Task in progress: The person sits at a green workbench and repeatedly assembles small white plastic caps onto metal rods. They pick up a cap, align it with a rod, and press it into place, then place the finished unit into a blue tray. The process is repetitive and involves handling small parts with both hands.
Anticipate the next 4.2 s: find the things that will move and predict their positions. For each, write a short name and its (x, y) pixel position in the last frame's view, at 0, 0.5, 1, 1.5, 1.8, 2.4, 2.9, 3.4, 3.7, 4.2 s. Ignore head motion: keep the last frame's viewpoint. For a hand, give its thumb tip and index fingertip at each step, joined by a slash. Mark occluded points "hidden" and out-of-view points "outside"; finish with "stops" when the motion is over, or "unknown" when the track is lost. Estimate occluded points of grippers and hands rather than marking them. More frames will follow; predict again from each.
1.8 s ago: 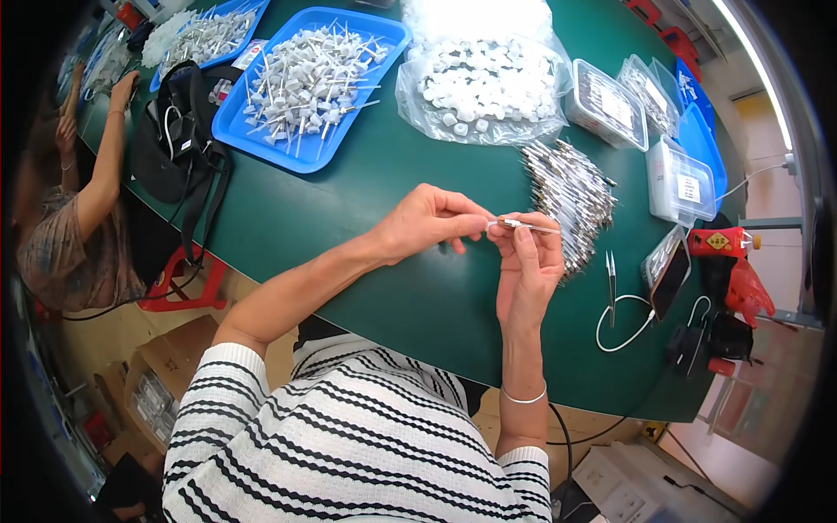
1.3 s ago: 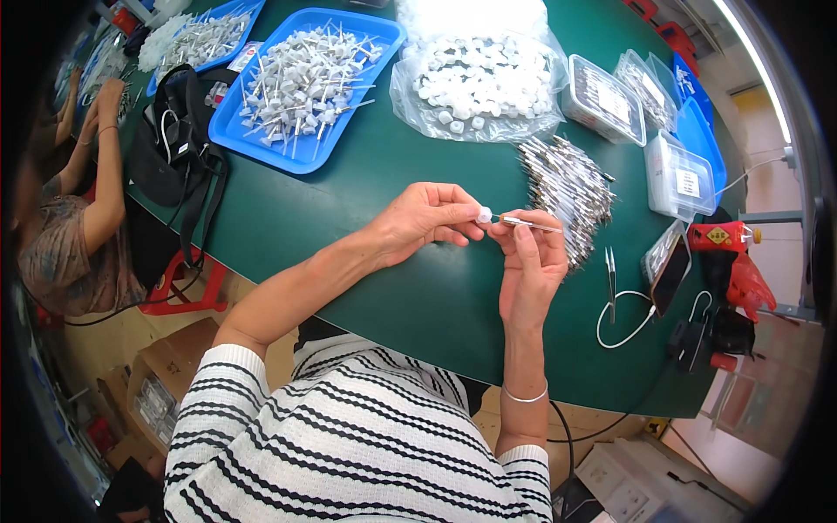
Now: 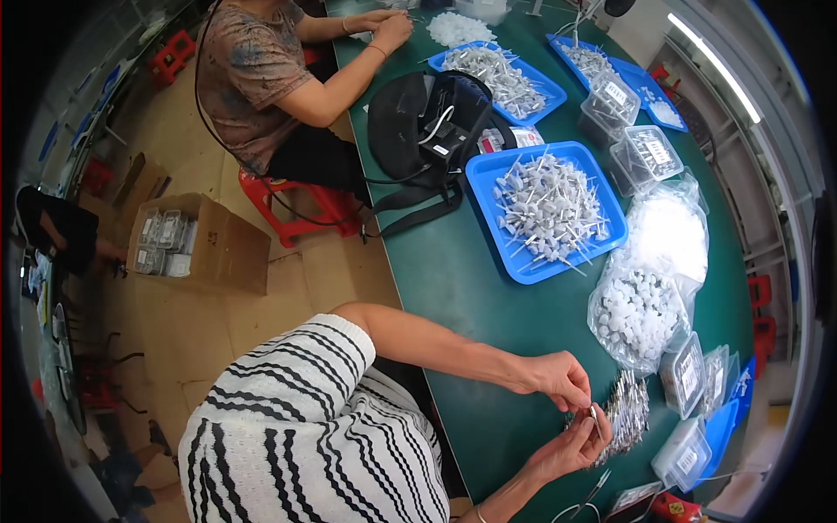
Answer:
left hand: (587, 404)/(582, 406) (582, 402)/(580, 403) (581, 401)/(580, 403) (580, 395)/(580, 398) (579, 389)/(582, 391) (579, 391)/(578, 392) (580, 396)/(586, 395) (582, 386)/(584, 393) stops

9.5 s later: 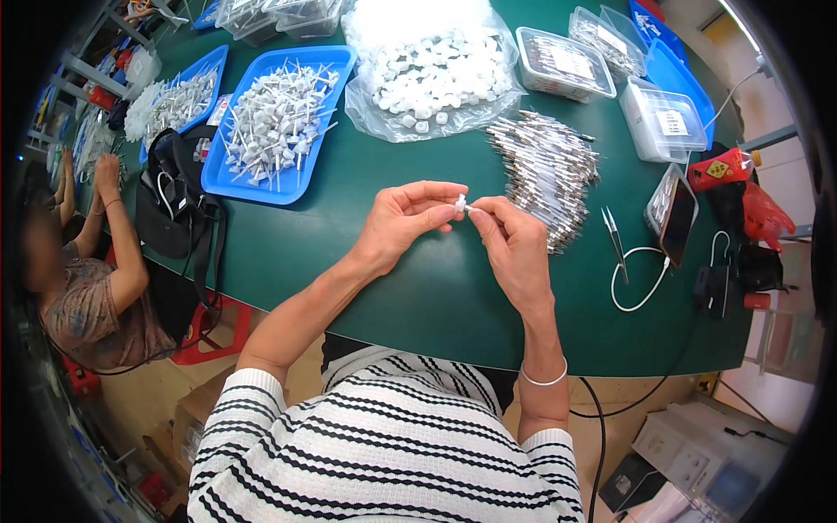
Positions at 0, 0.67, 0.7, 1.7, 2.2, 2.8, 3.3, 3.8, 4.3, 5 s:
thin metal rod: (476, 211) (468, 214) (468, 215) hidden hidden hidden (491, 225) (489, 227) hidden hidden
left hand: (451, 209)/(461, 191) (449, 212)/(457, 199) (448, 212)/(457, 200) (453, 224)/(455, 208) (453, 225)/(456, 211) (438, 200)/(439, 196) (444, 208)/(443, 207) (445, 209)/(444, 207) (443, 199)/(439, 199) (443, 195)/(444, 203)
right hand: (476, 213)/(475, 212) (472, 218)/(477, 219) (471, 218)/(477, 219) (468, 218)/(466, 222) (465, 220)/(464, 220) (465, 216)/(471, 207) (462, 218)/(472, 212) (463, 222)/(473, 216) stops

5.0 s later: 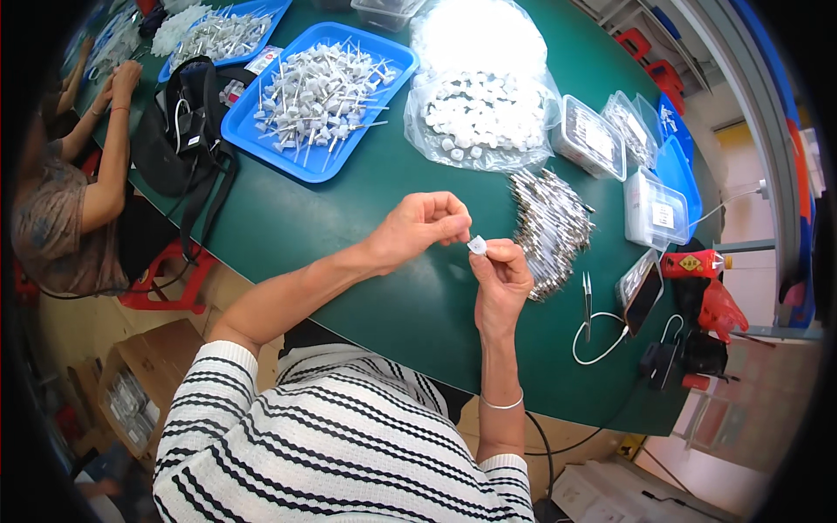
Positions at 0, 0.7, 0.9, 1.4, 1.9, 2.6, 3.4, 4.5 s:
left hand: (468, 225)/(465, 232) (299, 77)/(290, 69) (345, 102)/(344, 87) (443, 142)/(445, 137) (475, 223)/(477, 216) (465, 223)/(478, 221) (470, 227)/(482, 225) (469, 227)/(481, 229)
right hand: (471, 257)/(483, 252) (517, 290)/(522, 287) (503, 276)/(507, 272) (515, 258)/(519, 258) (512, 248)/(511, 229) (516, 247)/(511, 238) (508, 245)/(510, 243) (499, 245)/(503, 244)

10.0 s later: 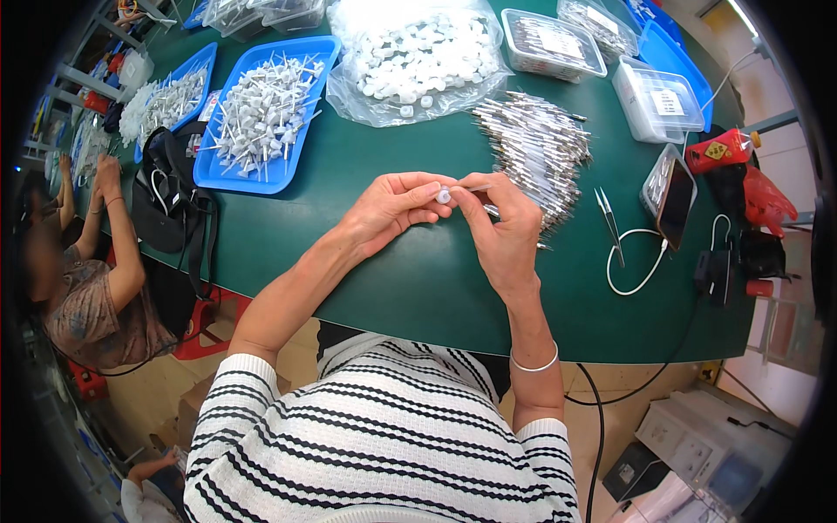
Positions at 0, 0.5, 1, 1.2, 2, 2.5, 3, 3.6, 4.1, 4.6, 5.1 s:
thin metal rod: (473, 188) (475, 187) (478, 186) (476, 187) (460, 194) (459, 196) (452, 195) (467, 194) hidden hidden hidden
left hand: (435, 184)/(453, 185) (437, 186)/(453, 188) (438, 185)/(455, 187) (437, 186)/(453, 186) (436, 187)/(444, 165) (437, 197)/(445, 182) (436, 199)/(438, 187) (435, 189)/(449, 175) (437, 201)/(443, 204) (437, 199)/(442, 206) (430, 204)/(433, 188)
right hand: (457, 192)/(465, 188) (456, 190)/(466, 193) (455, 189)/(461, 194) (455, 189)/(460, 194) (458, 200)/(464, 191) (463, 201)/(466, 200) (457, 198)/(461, 200) (460, 200)/(455, 199) (455, 210)/(444, 215) (455, 209)/(444, 210) (460, 209)/(452, 202)

